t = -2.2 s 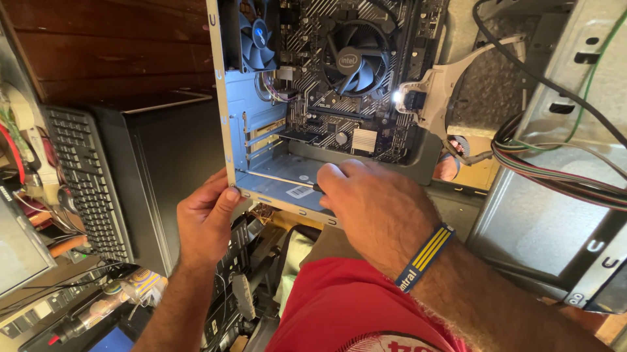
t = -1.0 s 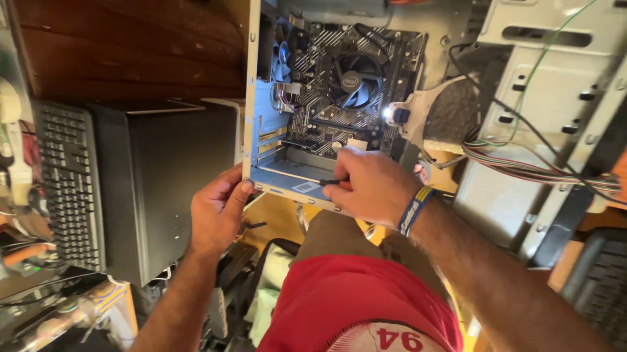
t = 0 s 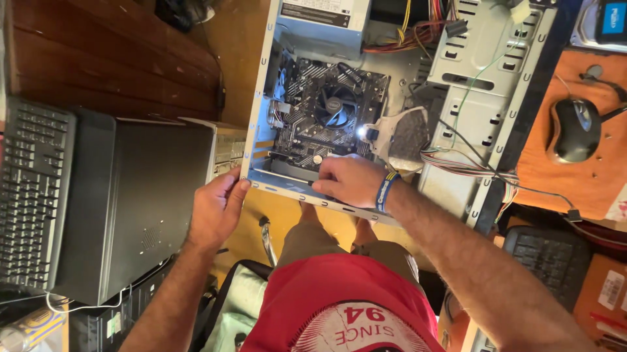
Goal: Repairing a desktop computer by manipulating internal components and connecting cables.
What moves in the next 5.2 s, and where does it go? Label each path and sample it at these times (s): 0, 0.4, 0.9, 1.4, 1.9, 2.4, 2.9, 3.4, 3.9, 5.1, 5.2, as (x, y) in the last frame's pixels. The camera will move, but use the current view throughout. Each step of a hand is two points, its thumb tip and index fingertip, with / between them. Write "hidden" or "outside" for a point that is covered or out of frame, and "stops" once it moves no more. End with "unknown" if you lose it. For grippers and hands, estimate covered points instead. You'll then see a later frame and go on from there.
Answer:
orange-handled screwdriver: (310, 182) (311, 183) (311, 184) (319, 178) (322, 176) stops
left hand: (246, 181)/(248, 168) (246, 183)/(249, 171) (247, 180)/(251, 169) (251, 177)/(254, 170) (252, 178)/(256, 168) stops
right hand: (317, 187)/(324, 185) (314, 192)/(328, 187) (316, 191)/(328, 185) (322, 187)/(334, 181) (326, 183)/(337, 179) (328, 176)/(337, 181) (328, 169)/(339, 181) (322, 181)/(336, 180) (323, 176)/(335, 182) (324, 175)/(335, 183) (327, 171)/(337, 184)

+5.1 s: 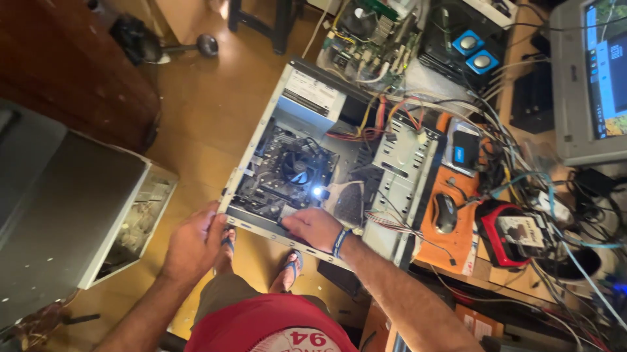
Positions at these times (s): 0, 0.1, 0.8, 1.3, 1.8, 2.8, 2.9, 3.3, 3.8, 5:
orange-handled screwdriver: (281, 222) (281, 223) (282, 226) (279, 225) (280, 226) (323, 215) (325, 206) (267, 145) (4, 53) outside
left hand: (226, 216)/(227, 206) (226, 216)/(226, 207) (225, 216)/(225, 209) (224, 216)/(223, 207) (223, 217)/(222, 206) (232, 208)/(228, 196) (234, 204)/(228, 194) (232, 203)/(229, 193) (64, 124)/(80, 105) unknown
right hand: (282, 223)/(288, 232) (285, 221)/(289, 233) (285, 221)/(289, 232) (283, 226)/(290, 228) (281, 228)/(288, 229) (338, 211)/(335, 225) (341, 202)/(336, 214) (302, 152)/(292, 147) (95, 80)/(102, 78) outside

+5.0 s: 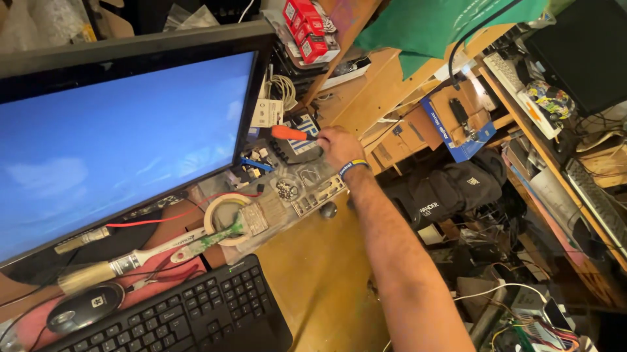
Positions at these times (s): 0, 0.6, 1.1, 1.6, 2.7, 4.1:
orange-handled screwdriver: (308, 137) (282, 139) (286, 147) hidden hidden hidden
right hand: (317, 141)/(317, 138) (285, 141)/(284, 135) (368, 209)/(369, 198) outside outside outside

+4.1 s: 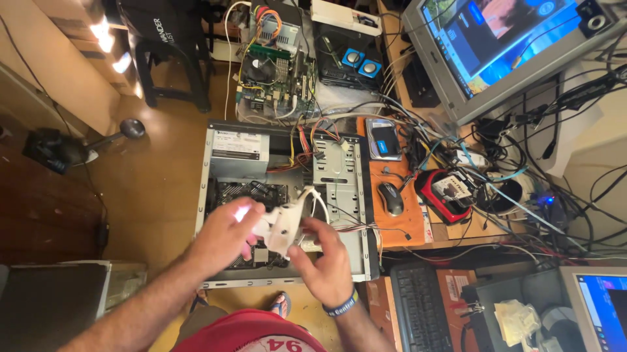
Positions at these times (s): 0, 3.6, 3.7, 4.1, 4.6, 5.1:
white headband magnifier with LED light: (284, 225) (335, 86) (333, 88) (330, 99) stops
right hand: (292, 249)/(303, 223) (328, 94)/(341, 85) (326, 99)/(340, 89) (323, 112)/(339, 96) (350, 114)/(360, 105) (372, 243)/(375, 231)

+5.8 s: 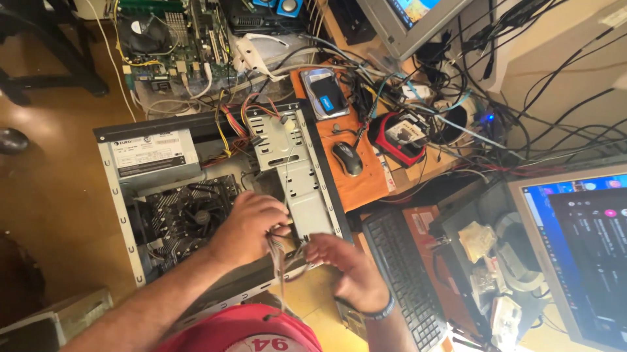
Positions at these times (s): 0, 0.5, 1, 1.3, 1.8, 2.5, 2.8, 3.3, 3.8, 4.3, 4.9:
multicolored front-panel wire bundle: (277, 251) (230, 248) (214, 231) (217, 232) (222, 184) (207, 218) (223, 239) (233, 238) (238, 223) (220, 214) (235, 247)
thin green and white wire: (288, 164) (271, 180) (264, 179) (263, 176) (268, 152) (257, 187) (264, 189) (284, 186) (274, 185) (271, 181) (276, 184)
left hand: (286, 234)/(287, 226) (222, 241)/(241, 225) (190, 231)/(221, 214) (212, 200)/(229, 208) (223, 172)/(223, 169) (223, 224)/(214, 238) (228, 249)/(227, 262) (229, 262)/(228, 241) (234, 240)/(224, 242) (219, 223)/(223, 232) (232, 272)/(236, 256)
right hand: (336, 281)/(312, 237) (277, 272)/(280, 248) (272, 284)/(277, 260) (313, 276)/(316, 261) (310, 278)/(314, 261) (300, 275)/(308, 256) (269, 240)/(280, 216) (282, 218)/(282, 206) (281, 217)/(282, 197) (252, 224)/(253, 212) (252, 234)/(247, 234)

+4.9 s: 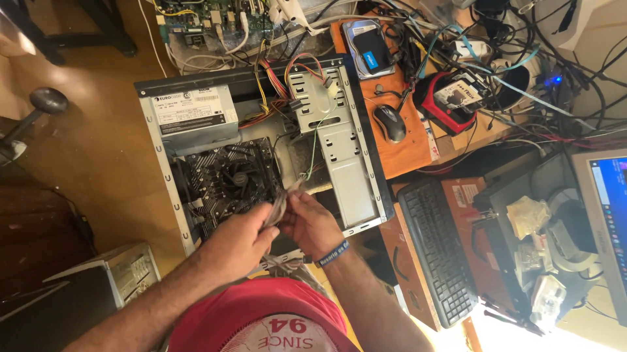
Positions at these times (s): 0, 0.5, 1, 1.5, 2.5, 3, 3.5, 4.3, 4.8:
multicolored front-panel wire bundle: (278, 208) (328, 236) (327, 227) (329, 227) (329, 227) (329, 227) (331, 231) (348, 214) (333, 220)
thin green and white wire: (315, 147) (317, 159) (317, 163) (328, 162) (354, 179) (374, 247) hidden hidden hidden
power supply cable bunch with connectors: (276, 81) (276, 81) (276, 81) (289, 81) (247, 67) (251, 73) stops
left hand: (274, 234)/(278, 218) (328, 274)/(310, 275) (311, 109)/(336, 83) (313, 114)/(321, 106) (247, 21)/(244, 36) (214, 55)/(195, 22) (330, 189)/(330, 198) (328, 193)/(332, 195) (341, 211)/(343, 217)
right hand: (292, 197)/(285, 197) (336, 236)/(327, 229) (326, 243)/(334, 227) (328, 129)/(328, 122) (380, 151)/(371, 176) (389, 286)/(390, 276) (395, 263)/(404, 251) (321, 248)/(342, 216) (303, 247)/(310, 228)

